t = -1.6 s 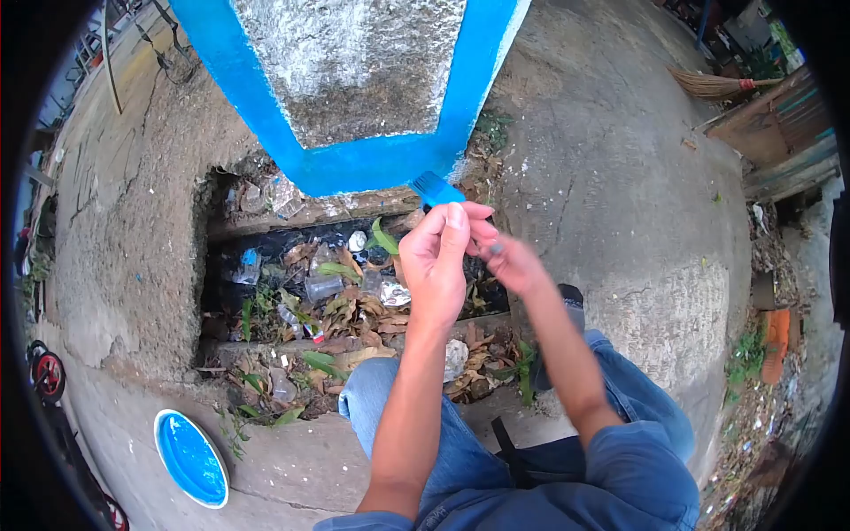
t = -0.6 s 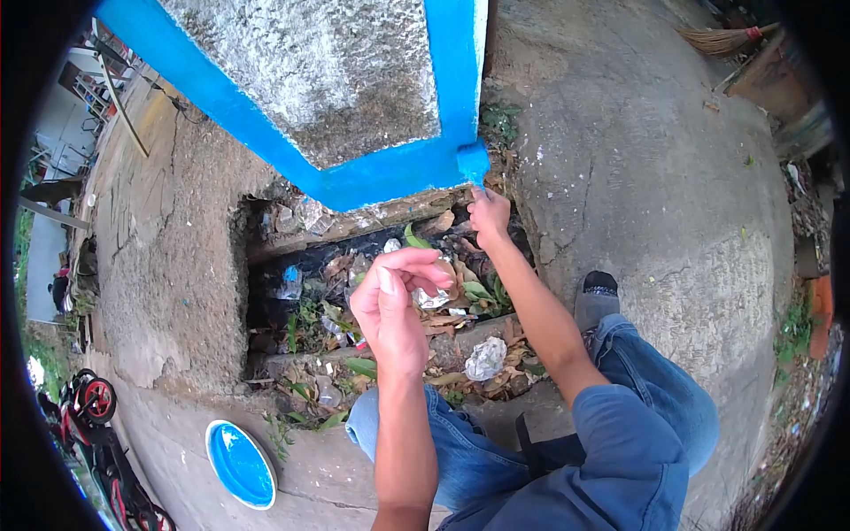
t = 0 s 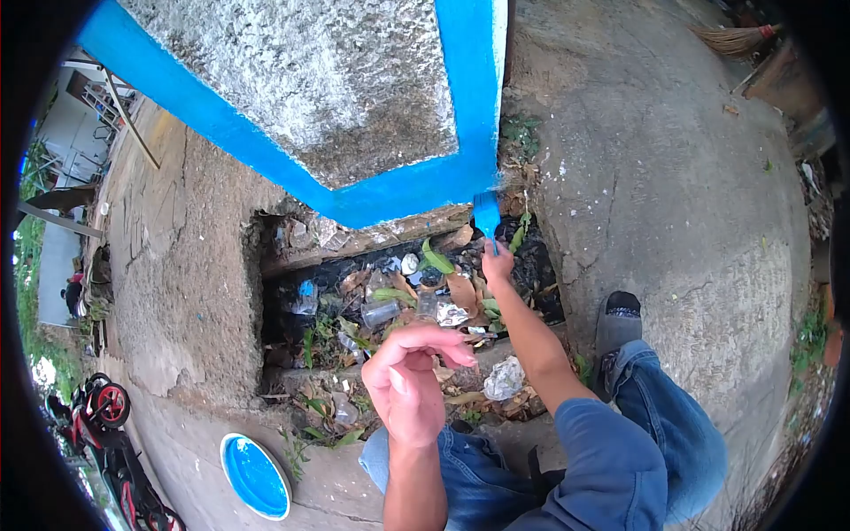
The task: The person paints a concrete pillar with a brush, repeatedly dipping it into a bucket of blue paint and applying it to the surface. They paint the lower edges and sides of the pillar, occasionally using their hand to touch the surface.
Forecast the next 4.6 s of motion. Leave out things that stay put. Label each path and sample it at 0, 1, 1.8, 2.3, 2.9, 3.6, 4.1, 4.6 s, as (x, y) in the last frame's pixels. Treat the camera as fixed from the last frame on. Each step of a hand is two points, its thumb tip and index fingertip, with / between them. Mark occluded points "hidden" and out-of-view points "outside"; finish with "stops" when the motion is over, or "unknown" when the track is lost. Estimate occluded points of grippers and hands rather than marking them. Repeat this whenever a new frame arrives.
blue paintbrush: (489, 220) (504, 153) (500, 163) (536, 42) (506, 188) (526, 111) (512, 176) (519, 144)
left hand: (376, 373)/(448, 336) (365, 382)/(441, 342) (378, 346)/(453, 325) (376, 336)/(449, 318) (375, 332)/(449, 311) (371, 316)/(438, 300) (348, 334)/(429, 315) (354, 328)/(434, 312)
right hand: (487, 240)/(488, 241) (515, 189)/(505, 185) (536, 201)/(530, 169) (601, 100)/(583, 58) (531, 210)/(526, 183) (569, 169)/(560, 131) (535, 208)/(534, 182) (554, 192)/(550, 161)

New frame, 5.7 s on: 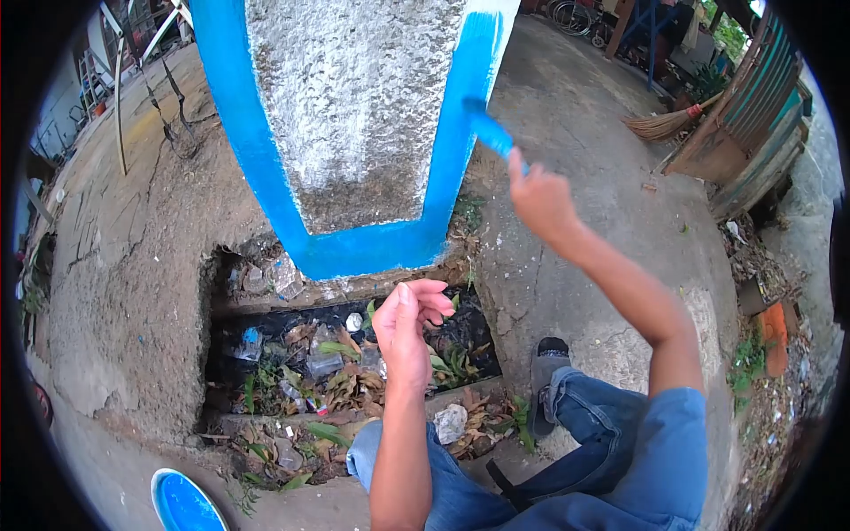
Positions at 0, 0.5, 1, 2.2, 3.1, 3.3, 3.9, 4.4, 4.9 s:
blue paintbrush: (495, 137) (503, 136) (506, 148) (478, 209) (474, 219) (480, 202) (461, 272) (381, 325) (355, 358)
left hand: (398, 286)/(439, 287) (395, 290)/(439, 290) (396, 292)/(442, 291) (397, 297)/(440, 295) (405, 303)/(446, 299) (396, 306)/(439, 303) (389, 315)/(416, 312) (464, 350)/(444, 353) (434, 349)/(414, 358)
right hand: (526, 183)/(521, 152) (535, 168)/(531, 149) (533, 186)/(531, 158) (500, 242)/(497, 215) (501, 246)/(497, 223) (505, 233)/(501, 209) (498, 279)/(497, 268) (423, 328)/(416, 314) (402, 346)/(406, 342)

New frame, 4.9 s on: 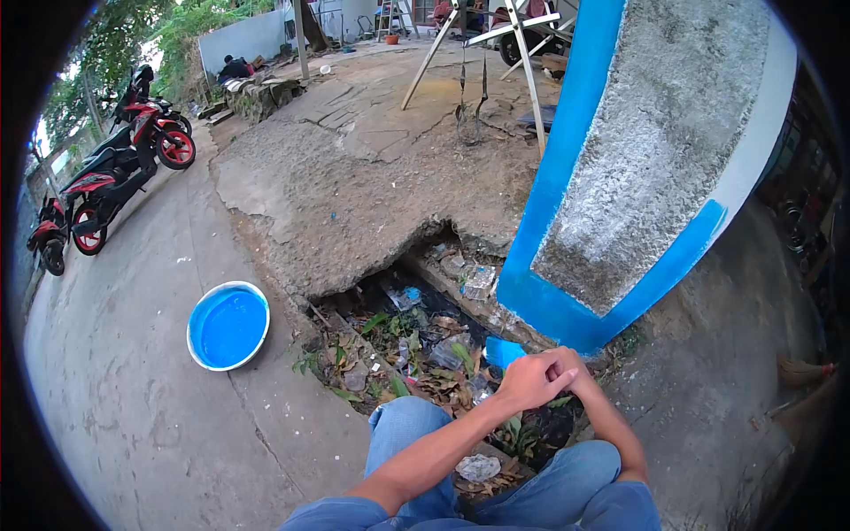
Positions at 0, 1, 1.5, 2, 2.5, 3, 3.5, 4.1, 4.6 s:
blue paintbrush: (509, 354) (728, 278) (695, 283) (775, 193) (679, 295) (766, 200) (652, 308) (384, 312) (234, 330)
left hand: (574, 374)/(555, 373) (606, 370)/(597, 370) (599, 354)/(590, 356) (602, 353)/(593, 356) (600, 349)/(591, 353) (594, 346)/(585, 351) (553, 334)/(555, 355) (339, 320)/(368, 341) (267, 307)/(286, 320)
right hand: (541, 371)/(545, 372) (728, 323)/(738, 301) (699, 322)/(705, 299) (780, 244)/(786, 215) (683, 325)/(687, 323) (766, 246)/(771, 240) (659, 338)/(670, 336) (414, 325)/(428, 322) (243, 325)/(253, 321)

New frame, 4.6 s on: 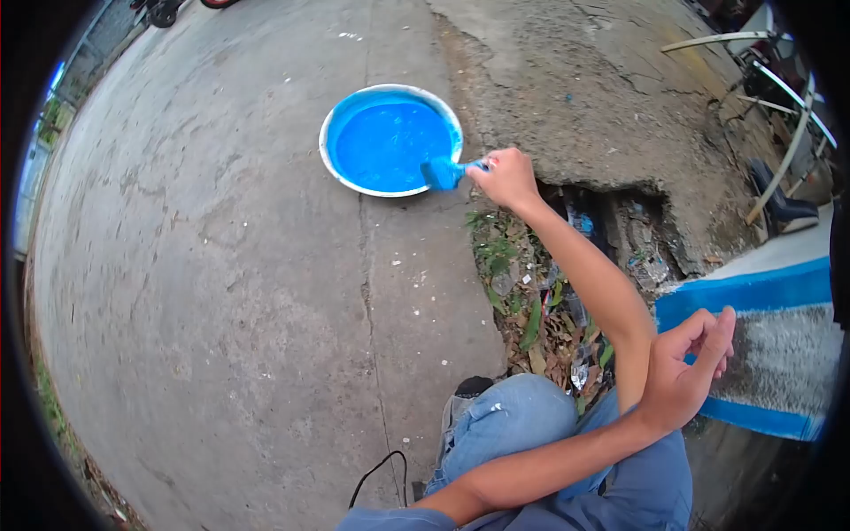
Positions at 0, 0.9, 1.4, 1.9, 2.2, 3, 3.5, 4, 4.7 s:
blue paintbrush: (449, 173) (425, 162) (528, 147) (758, 416) (760, 486) hidden hidden (761, 459) hidden
left hand: (725, 322)/(724, 351) (529, 193)/(577, 220) (599, 218)/(641, 257) (730, 303)/(729, 344) (754, 394)/(737, 417) (721, 470)/(716, 465) stops
right hand: (471, 176)/(487, 177) (421, 150)/(431, 151) (576, 158)/(568, 166) (747, 453)/(744, 446) (749, 509)/(747, 506) unknown

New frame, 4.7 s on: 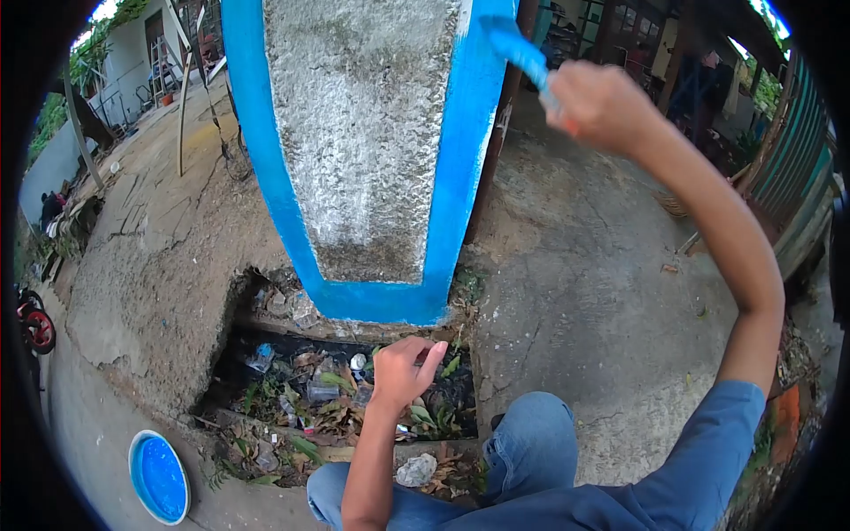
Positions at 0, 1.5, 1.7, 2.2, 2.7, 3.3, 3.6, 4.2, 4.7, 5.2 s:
blue paintbrush: (526, 57) (475, 247) (506, 173) (471, 273) (502, 198) (465, 300) (467, 277) (471, 328) (439, 347) (457, 282)
left hand: (443, 345)/(434, 350) (462, 350)/(450, 356) (459, 348)/(450, 353) (460, 347)/(449, 352) (458, 345)/(448, 349) (463, 344)/(452, 349) (463, 342)/(450, 349) (458, 338)/(450, 344) (450, 344)/(447, 351) (439, 346)/(433, 351)
right hand: (554, 109)/(559, 99) (499, 274)/(505, 266) (533, 215)/(541, 206) (492, 304)/(495, 298) (524, 237)/(532, 228) (486, 325)/(487, 320) (483, 305)/(487, 300) (511, 334)/(499, 339) (456, 365)/(448, 374) (462, 300)/(458, 305)

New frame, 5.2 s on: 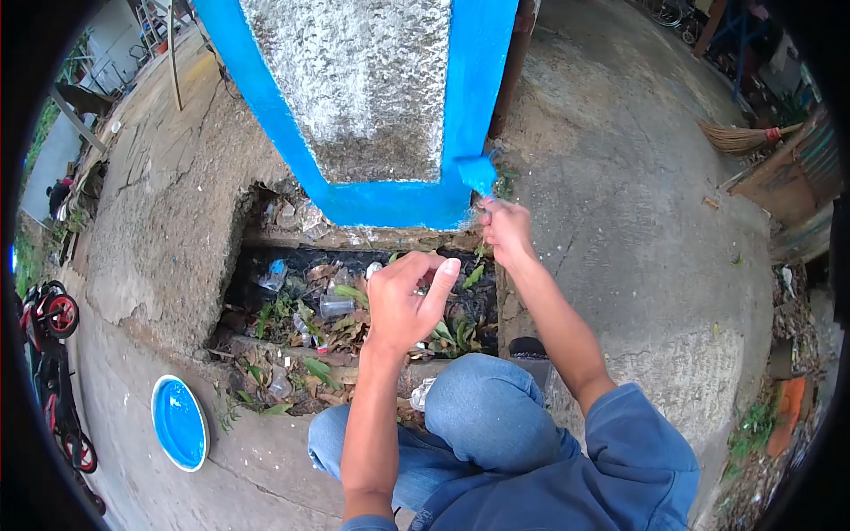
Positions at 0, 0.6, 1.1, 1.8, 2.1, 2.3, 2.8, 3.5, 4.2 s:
blue paintbrush: (481, 179) (468, 229) (471, 202) (477, 124) (457, 223) (465, 176) outside (485, 109) (495, 139)
left hand: (451, 262)/(443, 267) (458, 260)/(448, 265) (458, 260)/(448, 264) (459, 252)/(448, 258) (444, 261)/(436, 266) (429, 259)/(424, 265) (421, 257)/(417, 264) (432, 257)/(425, 263) (435, 251)/(428, 260)
right hand: (486, 201)/(481, 208) (470, 248)/(468, 257) (476, 217)/(474, 222) (481, 164)/(470, 170) (455, 234)/(452, 239) (467, 187)/(469, 196) outside (527, 147)/(525, 123) (533, 183)/(524, 145)

